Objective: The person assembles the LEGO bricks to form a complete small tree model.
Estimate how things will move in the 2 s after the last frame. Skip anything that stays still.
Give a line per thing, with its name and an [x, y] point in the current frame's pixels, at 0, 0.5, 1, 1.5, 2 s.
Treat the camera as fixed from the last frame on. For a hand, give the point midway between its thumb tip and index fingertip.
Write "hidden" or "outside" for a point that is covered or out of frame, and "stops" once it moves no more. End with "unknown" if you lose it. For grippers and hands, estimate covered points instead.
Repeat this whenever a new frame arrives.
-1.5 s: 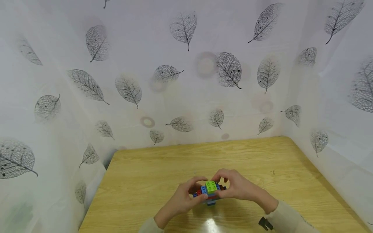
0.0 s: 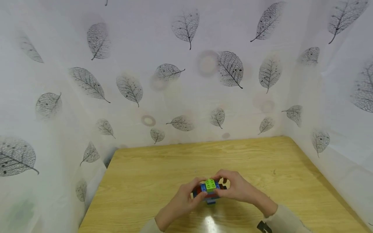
multicolored LEGO tree model: [210, 191] [205, 181] [203, 173] stops
left hand: [207, 187] [200, 170] [197, 163] [196, 167] [196, 169]
right hand: [212, 187] [210, 175] [207, 168] stops

